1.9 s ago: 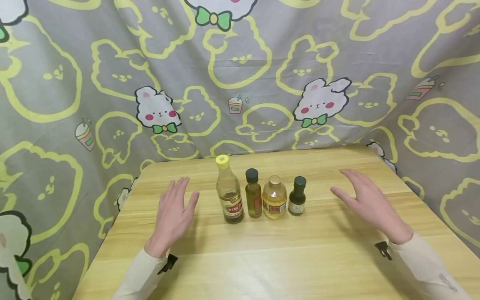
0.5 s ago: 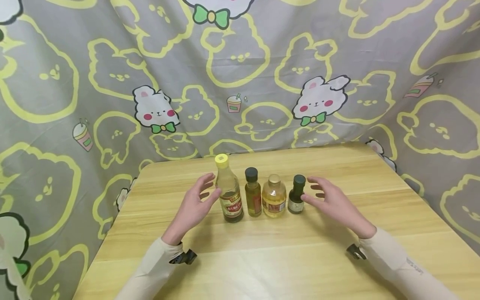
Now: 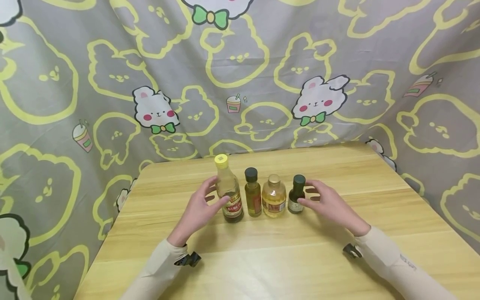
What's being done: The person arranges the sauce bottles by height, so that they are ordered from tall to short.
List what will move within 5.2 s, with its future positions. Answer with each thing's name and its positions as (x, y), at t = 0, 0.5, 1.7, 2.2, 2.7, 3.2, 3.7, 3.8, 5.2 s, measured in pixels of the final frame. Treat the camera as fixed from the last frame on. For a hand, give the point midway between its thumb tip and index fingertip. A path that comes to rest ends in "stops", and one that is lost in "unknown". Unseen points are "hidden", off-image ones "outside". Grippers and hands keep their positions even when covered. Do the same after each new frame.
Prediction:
tall bottle with yellow cap: (229, 193) (228, 192) (229, 189) (229, 181) (229, 176) (228, 172) (228, 169) (228, 169) (226, 157)
left hand: (224, 187) (226, 187) (225, 184) (226, 178) (225, 173) (225, 167) (224, 165) (225, 164) (223, 151)

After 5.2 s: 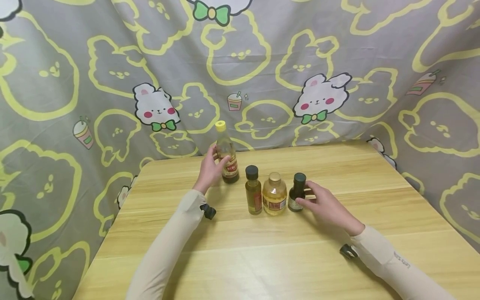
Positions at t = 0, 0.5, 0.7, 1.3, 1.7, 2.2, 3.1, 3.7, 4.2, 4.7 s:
slim oil bottle with black cap: (253, 193) (253, 193) (253, 193) (253, 193) (253, 193) (253, 193) (251, 192) (250, 184) (250, 178) (250, 173)
left hand: (224, 149) (223, 148) (223, 148) (219, 157) (232, 169) (250, 185) (252, 187) (252, 179) (251, 173) (251, 168)

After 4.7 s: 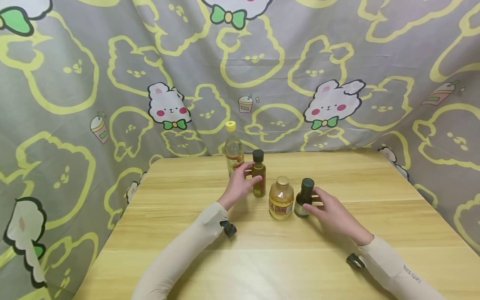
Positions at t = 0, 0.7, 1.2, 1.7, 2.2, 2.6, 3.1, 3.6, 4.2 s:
slim oil bottle with black cap: (259, 175) (260, 169) (260, 165) (260, 161) stops
left hand: (259, 170) (261, 165) (262, 159) (261, 155) (263, 156) (263, 159) (271, 179) (278, 192) (282, 191)

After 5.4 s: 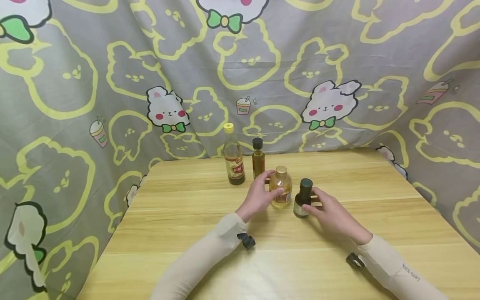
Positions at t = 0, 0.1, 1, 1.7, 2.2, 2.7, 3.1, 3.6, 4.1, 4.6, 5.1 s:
wide bottle with gold cap: (281, 188) (281, 187) (281, 175) (282, 170) stops
small dark green bottle: (302, 200) (302, 200) (302, 200) (302, 200) (302, 200) (302, 200) (302, 200) (302, 196) (303, 186) (302, 176) (301, 171)
left hand: (280, 180) (280, 178) (282, 168) (282, 164) (283, 161) (282, 166) (269, 169) (236, 164) (225, 160) (228, 158) (228, 159)
right hand: (304, 201) (304, 201) (304, 200) (304, 201) (304, 201) (304, 201) (304, 200) (303, 195) (305, 185) (304, 175) (302, 168)

